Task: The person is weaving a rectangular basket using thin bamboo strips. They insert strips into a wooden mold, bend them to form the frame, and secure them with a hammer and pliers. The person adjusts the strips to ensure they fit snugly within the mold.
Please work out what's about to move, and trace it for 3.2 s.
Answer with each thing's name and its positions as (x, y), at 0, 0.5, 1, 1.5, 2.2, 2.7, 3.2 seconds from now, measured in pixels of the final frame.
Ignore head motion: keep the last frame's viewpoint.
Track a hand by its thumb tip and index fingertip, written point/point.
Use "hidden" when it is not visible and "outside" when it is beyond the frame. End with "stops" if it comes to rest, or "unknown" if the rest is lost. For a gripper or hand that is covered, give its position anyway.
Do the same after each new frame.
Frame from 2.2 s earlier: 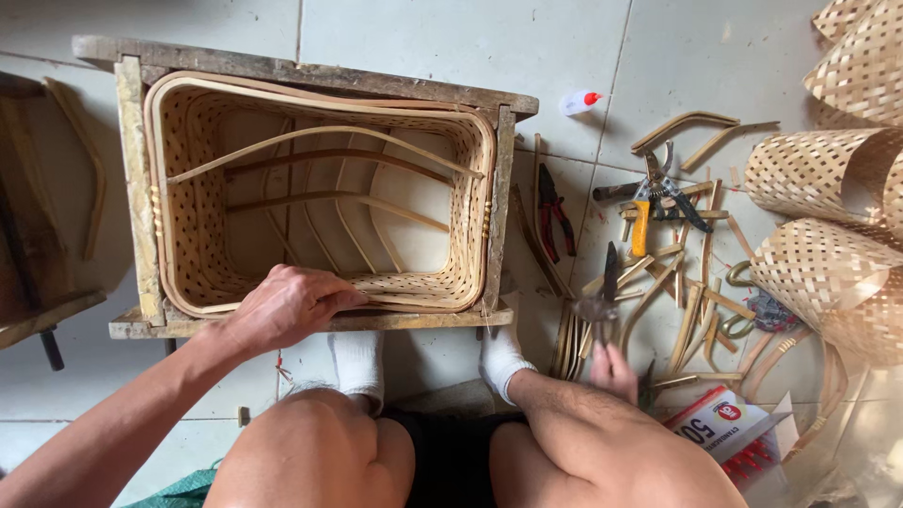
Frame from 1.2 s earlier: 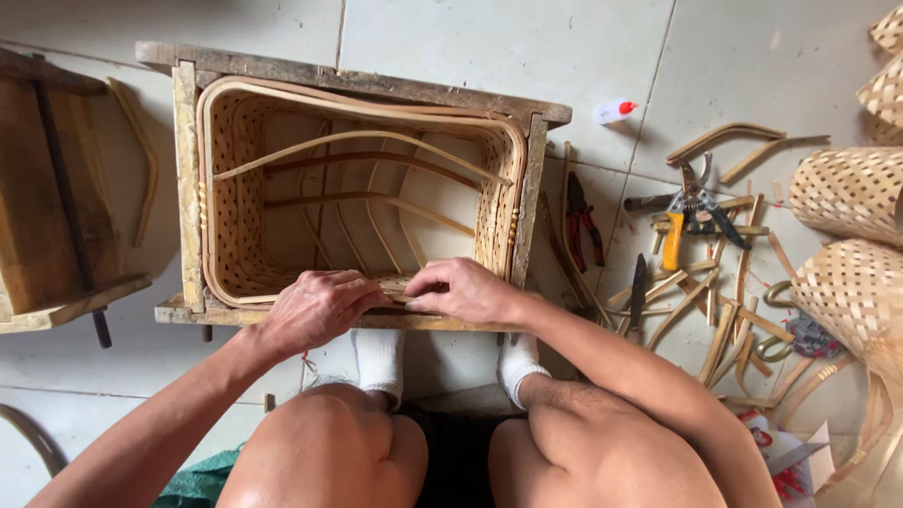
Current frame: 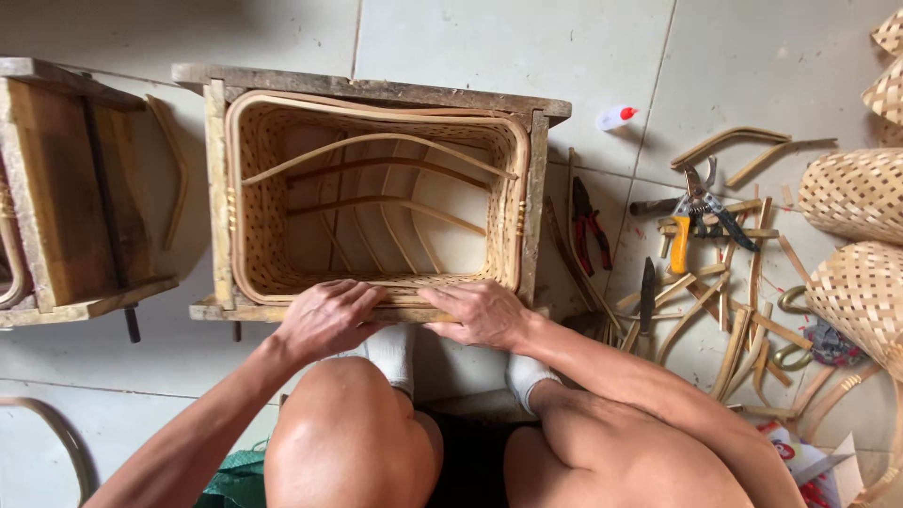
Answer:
long bamboo strip: (570, 205) (570, 205) hidden hidden (573, 186) (629, 173) (326, 123)
left hand: (383, 326)/(377, 296) (408, 317)/(398, 263) (418, 124)/(392, 53) (409, 128)/(377, 67) (248, 252)/(232, 260) (265, 239)/(240, 239) (249, 224)/(214, 207)
right hand: (431, 328)/(423, 289) (447, 317)/(442, 258) (503, 233)/(498, 210) (530, 189)/(519, 175) (570, 216)/(569, 206) (632, 119)/(631, 114) (242, 122)/(205, 87)

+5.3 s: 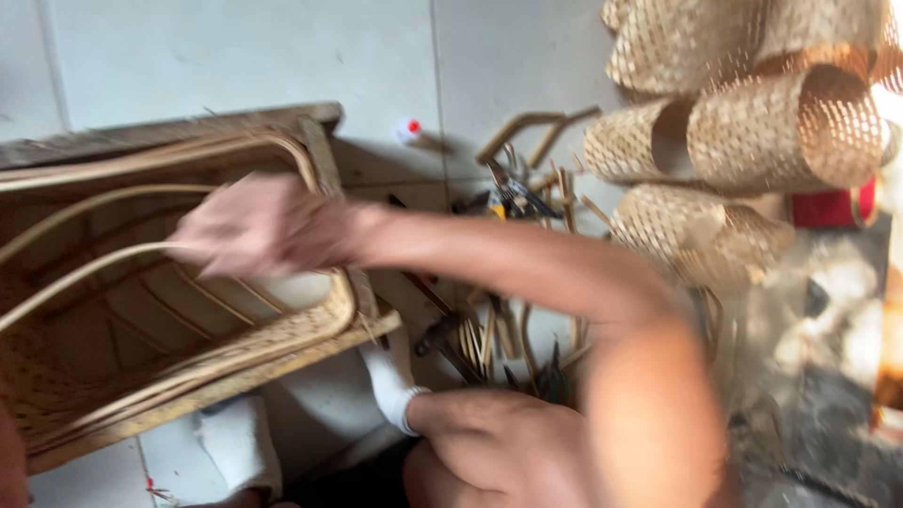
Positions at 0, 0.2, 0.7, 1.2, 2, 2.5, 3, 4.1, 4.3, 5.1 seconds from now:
long bamboo strip: (141, 250) (169, 270) stops
long bamboo strip: hidden hidden (542, 262) (94, 255) (133, 308) (154, 333) (179, 307) (186, 284) stops
left hand: (105, 379)/(49, 344) (172, 388)/(130, 346) (248, 409)/(222, 368) (233, 425)/(190, 373) (26, 424)/outside outside outside (116, 212)/(73, 154) (121, 208)/(81, 156) (85, 187)/(88, 166)
right hand: (215, 267)/(198, 240) (496, 187)/(494, 174) (539, 256)/(541, 256) (16, 363)/outside outside outside (37, 377)/(13, 366) (248, 225)/(237, 225) (214, 185)/(208, 193) (184, 169)/(187, 183)

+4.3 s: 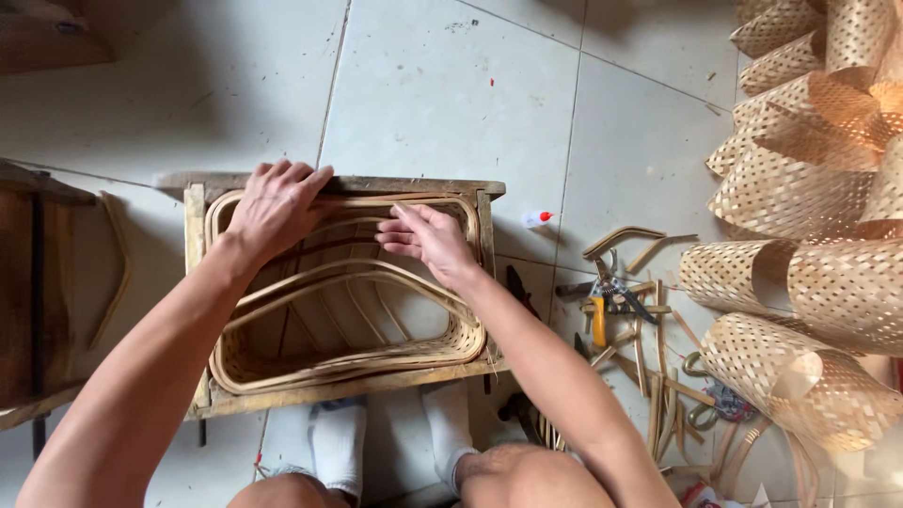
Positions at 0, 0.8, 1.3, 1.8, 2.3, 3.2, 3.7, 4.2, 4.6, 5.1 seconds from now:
left hand: (339, 208)/(330, 168) (321, 188)/(328, 175) (323, 185)/(323, 177) (298, 215)/(281, 185) (230, 206)/(242, 207) (273, 203)/(260, 205) (378, 225)/(331, 173) (378, 229)/(335, 176) (393, 211)/(356, 175) (387, 213)/(345, 181)
right hand: (406, 209)/(395, 214) (388, 193)/(379, 203) (383, 213)/(394, 205) (368, 214)/(372, 195) (344, 196)/(339, 208) (344, 201)/(340, 213) (433, 210)/(440, 184) (444, 201)/(449, 168) (594, 347)/(603, 338) (568, 414)/(572, 410)

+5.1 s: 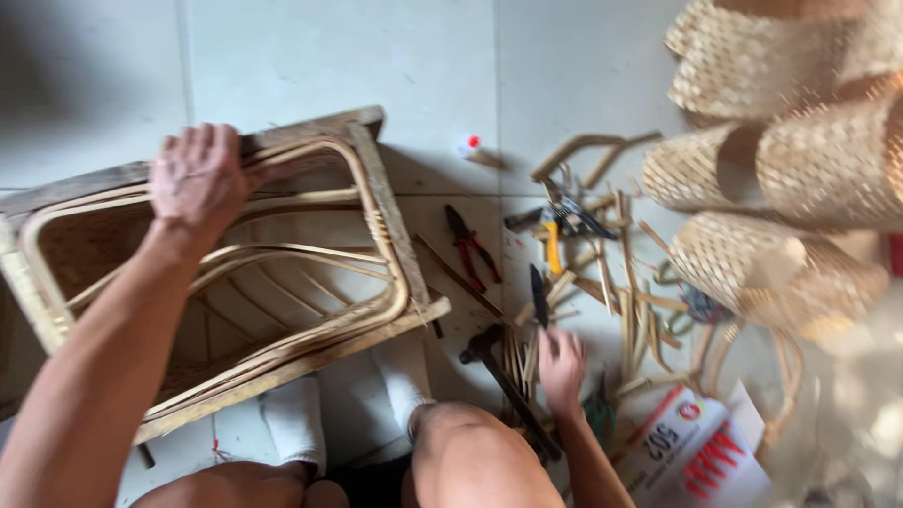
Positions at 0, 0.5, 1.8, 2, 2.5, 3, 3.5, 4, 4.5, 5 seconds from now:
dark metal hammer: (502, 378) (510, 355) (151, 179) outside (96, 177) (450, 331) (427, 304) (440, 311) (463, 364) (452, 358)
short bent bamboo strip: hidden hidden hidden hidden hidden (213, 248) (466, 109) stops
left hand: (277, 173)/(220, 144) (277, 167)/(229, 139) (250, 164)/(233, 144) (251, 192)/(201, 138) (253, 171)/(234, 176) (288, 275)/(259, 231) (296, 383)/(275, 351) (296, 379)/(275, 355) (366, 303)/(369, 296) (378, 299)/(381, 285)
right hand: (532, 343)/(537, 337) (522, 406)/(525, 394) (189, 206)/(183, 186) (44, 243)/(24, 210) (201, 218)/(180, 178) (468, 359)/(467, 327) (446, 331)/(442, 308) (453, 337)/(449, 324) (467, 373)/(472, 368) (470, 270)/(478, 259)

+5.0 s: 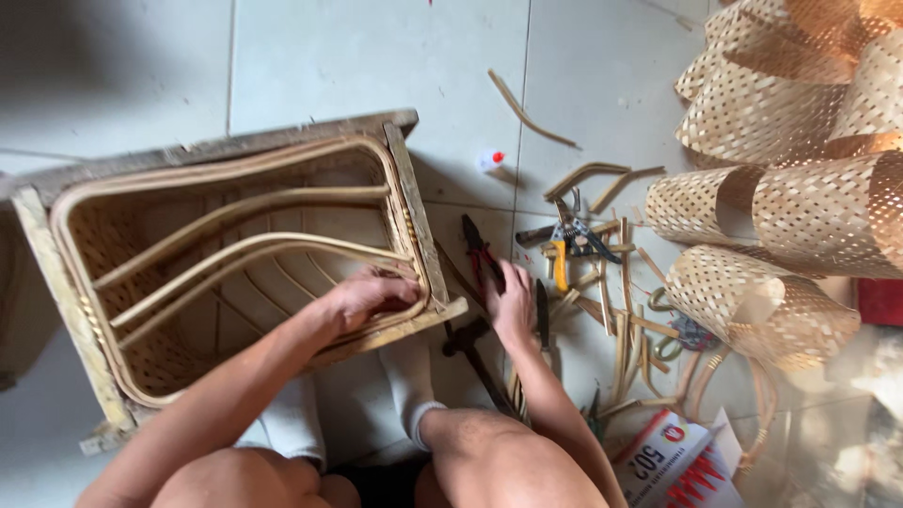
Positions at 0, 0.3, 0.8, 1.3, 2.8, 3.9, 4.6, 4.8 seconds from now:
red-handled pliers: (480, 254) (488, 251) (468, 337) (372, 342) (380, 328) (510, 296) (501, 284) (501, 284)
left hand: (411, 292)/(414, 280) (411, 283)/(413, 269) (420, 259)/(417, 264) (422, 265)/(416, 270) (420, 262)/(419, 274) (342, 365)/(328, 335) (331, 369)/(319, 324) (339, 371)/(331, 318)
right hand: (492, 274)/(499, 264) (491, 262)/(505, 256) (460, 372)/(439, 354) (373, 341)/(359, 319) (382, 331)/(365, 317) (509, 328)/(516, 318) (516, 123)/(529, 109) (505, 110)/(520, 91)

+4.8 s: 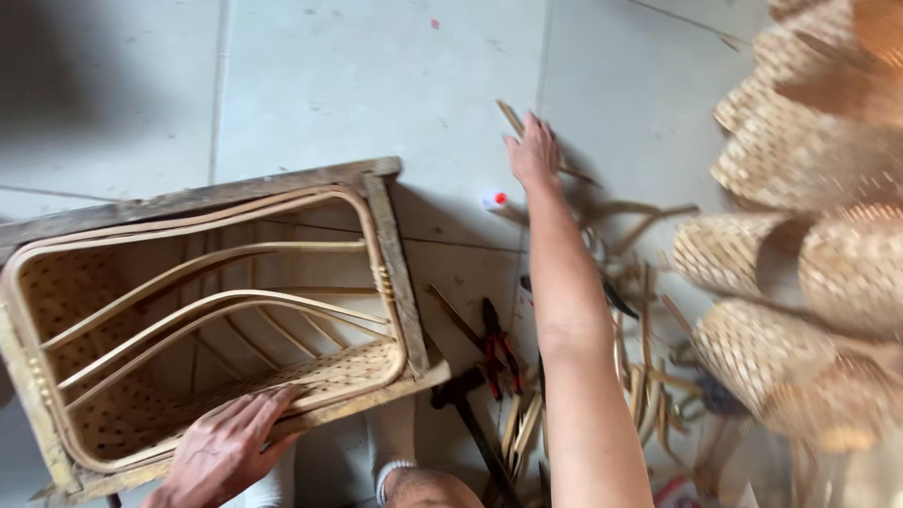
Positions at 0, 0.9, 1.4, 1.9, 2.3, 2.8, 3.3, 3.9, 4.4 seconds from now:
short bent bamboo strip: (539, 151) (311, 297) (328, 295) (321, 290) (343, 280) stops
short curved bamboo strip: (614, 207) (614, 207) (614, 207) (614, 207) (614, 207) (599, 203) (574, 193) (296, 329) (311, 311)
left hand: (296, 439)/(291, 379) (294, 436)/(288, 399) (250, 283)/(239, 238) (260, 214)/(204, 192) (254, 217)/(195, 202) (244, 227)/(183, 218) (255, 304)/(219, 247) (289, 443)/(280, 403) (264, 378)/(266, 329)
right hand: (510, 141)/(528, 120) (321, 228)/(317, 191) (303, 242)/(299, 210) (291, 242)/(285, 214) (343, 240)/(343, 218) (578, 214)/(574, 216) (530, 162)/(538, 121) (255, 235)/(259, 197) (271, 233)/(269, 200)

